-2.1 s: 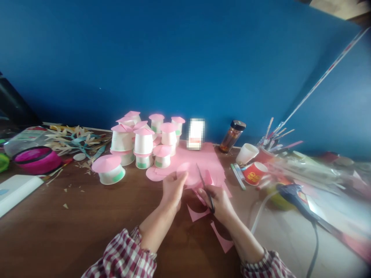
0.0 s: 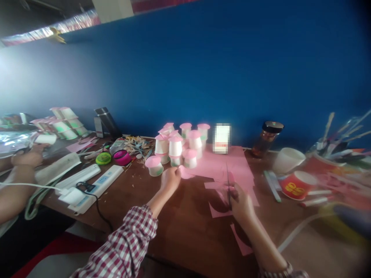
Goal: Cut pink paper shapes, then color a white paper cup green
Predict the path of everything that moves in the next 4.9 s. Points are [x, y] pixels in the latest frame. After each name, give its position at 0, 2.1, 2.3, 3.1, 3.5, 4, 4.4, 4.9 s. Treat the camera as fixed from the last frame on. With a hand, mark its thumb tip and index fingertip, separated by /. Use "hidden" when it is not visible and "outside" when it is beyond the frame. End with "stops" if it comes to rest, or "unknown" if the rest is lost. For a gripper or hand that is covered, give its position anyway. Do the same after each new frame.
black-handled scissors: [229, 189] [246, 186] [251, 181] [265, 183] [254, 183] [265, 186] [262, 182] [245, 181]
pink paper piece: hidden [231, 181] [234, 179] [227, 169] [215, 166] [204, 157] [202, 162] [221, 180]
right hand: [225, 188]/[224, 187] [249, 189]/[247, 176] [256, 187]/[253, 170] [251, 179]/[263, 171] [244, 179]/[251, 170] [258, 180]/[270, 171] [250, 179]/[260, 172] [238, 177]/[234, 176]

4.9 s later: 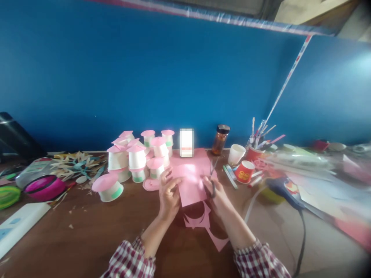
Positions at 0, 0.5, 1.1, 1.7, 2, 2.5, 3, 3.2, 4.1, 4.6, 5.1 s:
black-handled scissors: [212, 179] [215, 180] [209, 183] [212, 182] [211, 182] [211, 182] [210, 183] [208, 186] [195, 196] stops
pink paper piece: [191, 184] [185, 175] [189, 182] [191, 190] [191, 187] [191, 187] [190, 188] [189, 188] [170, 174] [172, 176] [174, 177]
left hand: [181, 182]/[186, 179] [182, 180]/[183, 184] [189, 185]/[189, 184] [193, 189]/[192, 187] [192, 187]/[192, 187] [191, 187]/[191, 190] [191, 188]/[192, 191] [191, 189]/[191, 193] [173, 175]/[171, 174] [177, 177]/[177, 179] [180, 180]/[179, 179]
right hand: [205, 177]/[202, 177] [207, 176]/[204, 175] [198, 183]/[200, 177] [201, 186]/[203, 178] [200, 186]/[203, 179] [200, 187]/[204, 179] [201, 187]/[203, 179] [201, 188]/[203, 180] [187, 199]/[188, 196] [185, 198]/[188, 202] [186, 197]/[191, 203]

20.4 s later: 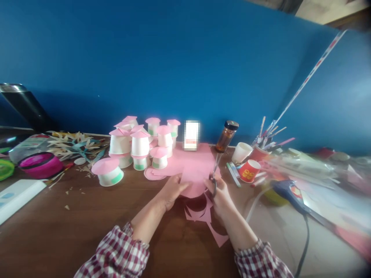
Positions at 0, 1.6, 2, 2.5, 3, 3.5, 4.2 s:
black-handled scissors: [214, 178] [203, 181] [209, 178] [201, 200] [197, 202] [198, 204] [193, 203]
pink paper piece: [194, 180] [186, 166] [179, 164] [184, 179] [188, 177] [188, 171] [183, 169]
left hand: [194, 182]/[196, 179] [184, 176]/[182, 175] [181, 175]/[179, 175] [189, 186]/[191, 190] [190, 187]/[189, 194] [189, 187]/[189, 189] [184, 183]/[184, 190]
right hand: [204, 179]/[208, 179] [197, 182]/[199, 183] [199, 180]/[206, 178] [194, 196]/[198, 194] [188, 202]/[193, 201] [191, 207]/[190, 201] [195, 204]/[189, 198]

